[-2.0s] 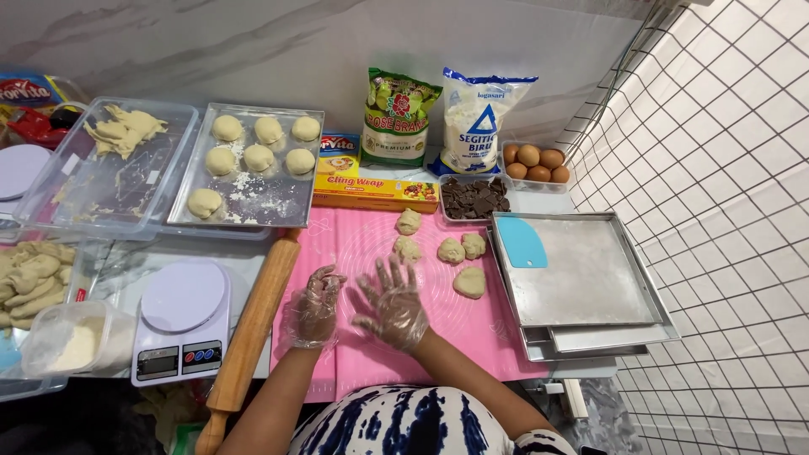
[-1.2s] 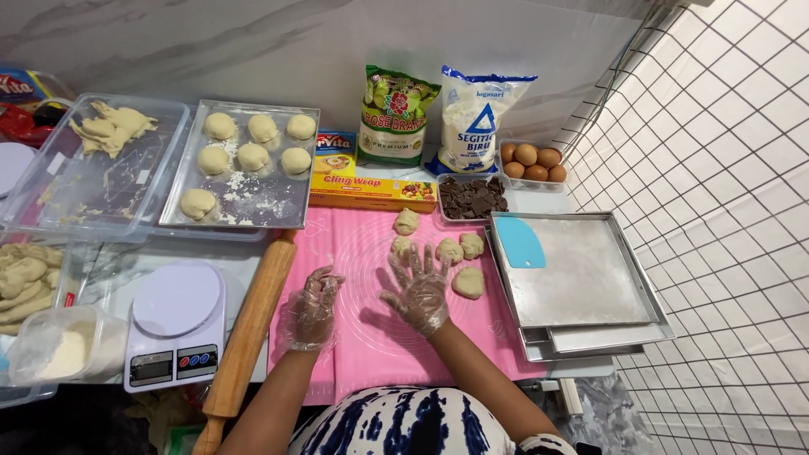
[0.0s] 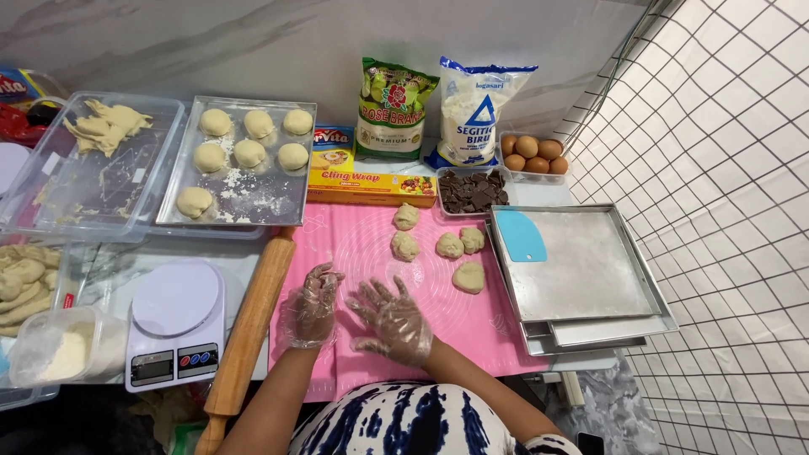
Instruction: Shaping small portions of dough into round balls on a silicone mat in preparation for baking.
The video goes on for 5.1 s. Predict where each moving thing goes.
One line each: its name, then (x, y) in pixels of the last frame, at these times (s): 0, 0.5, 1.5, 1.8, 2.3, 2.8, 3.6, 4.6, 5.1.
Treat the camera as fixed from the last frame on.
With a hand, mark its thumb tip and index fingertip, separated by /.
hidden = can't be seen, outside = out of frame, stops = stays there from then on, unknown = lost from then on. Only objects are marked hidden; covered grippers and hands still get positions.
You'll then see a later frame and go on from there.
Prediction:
left hand: (316, 284)/(324, 267) (305, 289)/(328, 267) (302, 283)/(325, 265) (302, 282)/(325, 264) (333, 279)/(331, 265) (334, 280)/(332, 264) (331, 287)/(329, 274) (334, 279)/(330, 263) (332, 281)/(328, 265)
right hand: (354, 348)/(343, 299) (452, 310)/(454, 283) (419, 294)/(403, 277) (485, 249)/(456, 230) (374, 302)/(385, 257) (376, 350)/(380, 296) (374, 353)/(377, 297) (404, 319)/(416, 275) (345, 359)/(337, 305)

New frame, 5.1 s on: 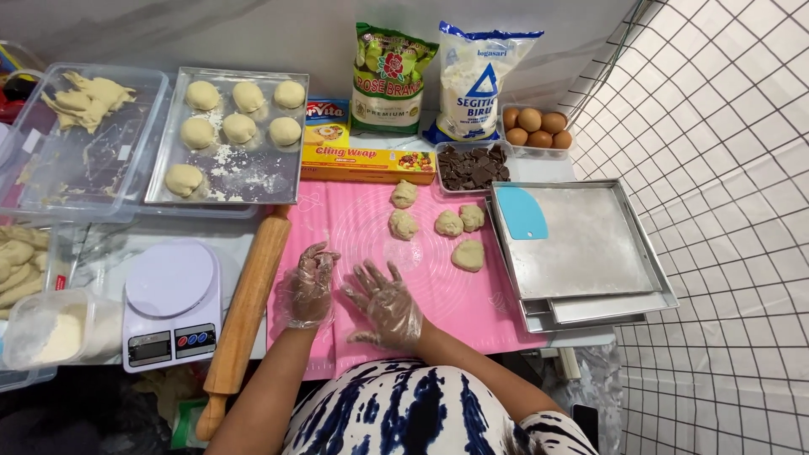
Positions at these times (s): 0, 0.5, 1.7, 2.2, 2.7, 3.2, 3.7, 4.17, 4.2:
smooth round dough ball: (421, 293) (424, 296) hidden hidden hidden (414, 298) (415, 289) (416, 282) (413, 278)
left hand: (328, 259)/(324, 244) (301, 264)/(323, 245) (323, 261)/(321, 243) (329, 259)/(326, 243) (325, 263)/(322, 247) (314, 260)/(325, 239) (327, 261)/(322, 246) (303, 266)/(323, 243) (304, 266)/(323, 243)
right hand: (343, 337)/(333, 284) (476, 263)/(488, 236) (361, 273)/(371, 232) (391, 306)/(397, 258) (347, 294)/(353, 246) (414, 292)/(411, 262) (342, 335)/(335, 287) (403, 272)/(425, 234) (398, 267)/(419, 228)

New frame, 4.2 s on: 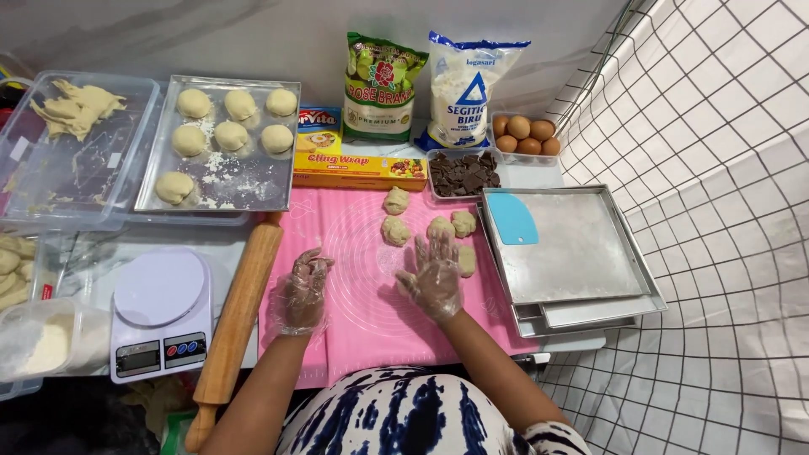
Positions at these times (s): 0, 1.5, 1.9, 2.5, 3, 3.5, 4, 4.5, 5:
left hand: (298, 274)/(317, 251) (291, 275)/(319, 251) (290, 277)/(312, 253) (294, 277)/(314, 258) (296, 276)/(317, 258) (316, 270)/(319, 250) (325, 264)/(323, 251) (322, 261)/(321, 249) (303, 273)/(319, 250)
right hand: (392, 275)/(412, 236) (373, 335)/(381, 280) (358, 275)/(367, 230) (417, 270)/(424, 235) (343, 336)/(347, 277) (367, 269)/(382, 225) (364, 328)/(364, 275) (353, 288)/(352, 246) (417, 265)/(419, 204)

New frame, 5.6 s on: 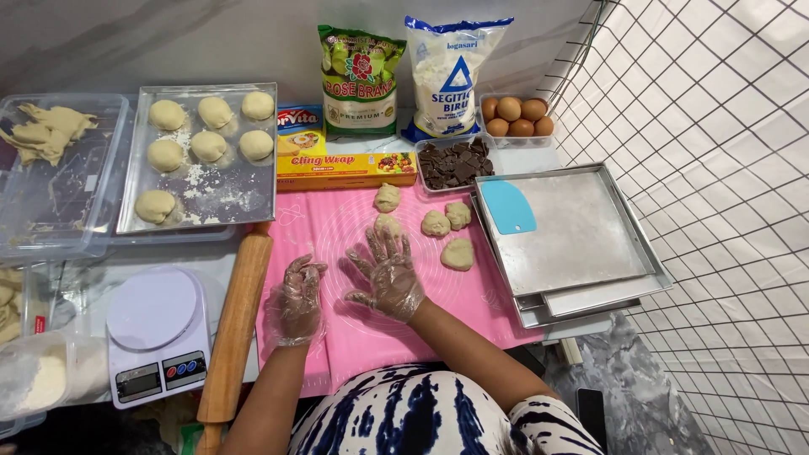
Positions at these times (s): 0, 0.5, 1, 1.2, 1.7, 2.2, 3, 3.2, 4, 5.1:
smooth round dough ball: (387, 286) (387, 286) (387, 286) (387, 286) (387, 286) (398, 287) (414, 289) (418, 290) hidden (398, 282)
left hand: (277, 286)/(306, 260) (275, 285)/(305, 257) (392, 306)/(371, 275) (406, 300)/(392, 276) (419, 340)/(419, 334) (281, 280)/(295, 251) (276, 282)/(296, 255) (278, 279)/(300, 253) stops
right hand: (346, 300)/(339, 257) (354, 279)/(351, 233) (475, 226)/(448, 193) (451, 236)/(428, 202) (473, 231)/(449, 193) (340, 279)/(347, 244) (392, 304)/(396, 278) (437, 275)/(438, 268) (380, 289)/(379, 274) (376, 285)/(393, 243)

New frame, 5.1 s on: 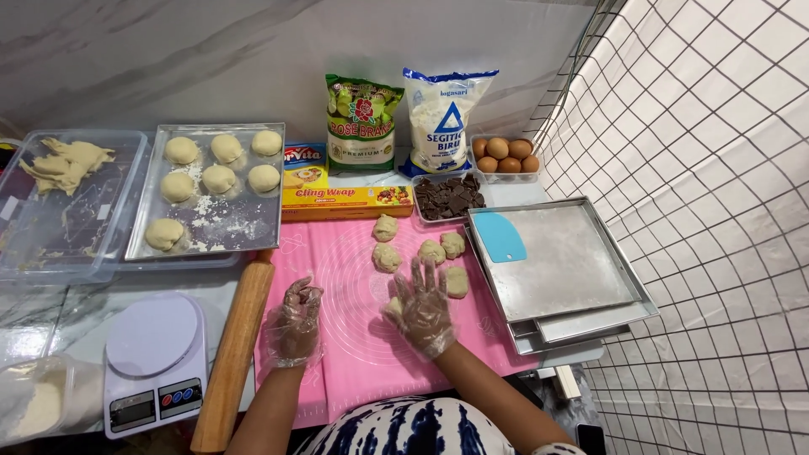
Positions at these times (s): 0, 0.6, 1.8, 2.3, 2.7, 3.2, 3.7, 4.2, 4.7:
left hand: (276, 304)/(302, 277) (275, 308)/(302, 281) (275, 307)/(303, 280) (275, 306)/(306, 279) (274, 309)/(305, 282) (318, 300)/(310, 284) (280, 306)/(307, 282) (306, 301)/(304, 281) (318, 298)/(310, 283)
right hand: (374, 311)/(390, 270) (366, 348)/(365, 304) (341, 322)/(343, 271) (390, 318)/(386, 292) (335, 357)/(330, 312) (373, 311)/(376, 270) (354, 377)/(349, 326) (338, 323)/(340, 279) (385, 313)/(391, 274)

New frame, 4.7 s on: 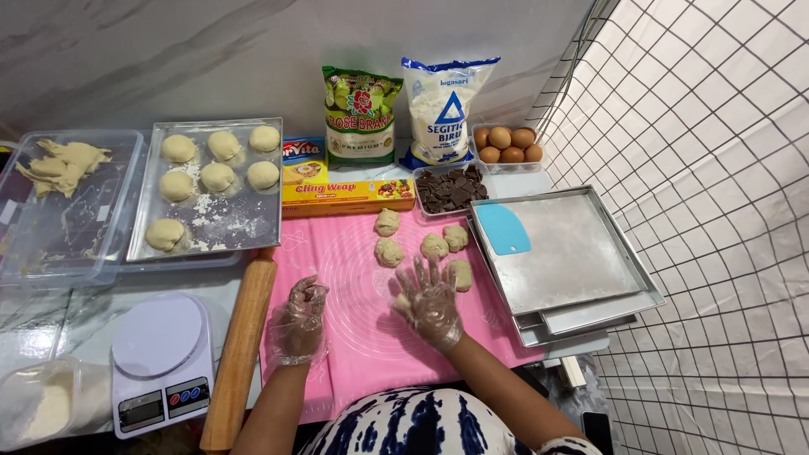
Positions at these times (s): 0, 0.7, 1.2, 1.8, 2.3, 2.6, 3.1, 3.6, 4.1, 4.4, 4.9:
left hand: (321, 292)/(313, 278) (290, 306)/(309, 280) (320, 300)/(311, 283) (293, 303)/(306, 281) (295, 306)/(314, 286) (304, 302)/(313, 282) (320, 299)/(318, 282) (283, 304)/(313, 279) (290, 298)/(308, 276) (297, 298)/(308, 276) (306, 295)/(305, 276)
right hand: (388, 306)/(394, 267) (386, 325)/(387, 286) (344, 352)/(341, 304) (347, 315)/(351, 267) (388, 319)/(386, 281) (349, 332)/(339, 298) (391, 310)/(397, 271) (366, 355)/(363, 320) (344, 320)/(339, 281) (363, 362)/(356, 319) (334, 332)/(332, 283)

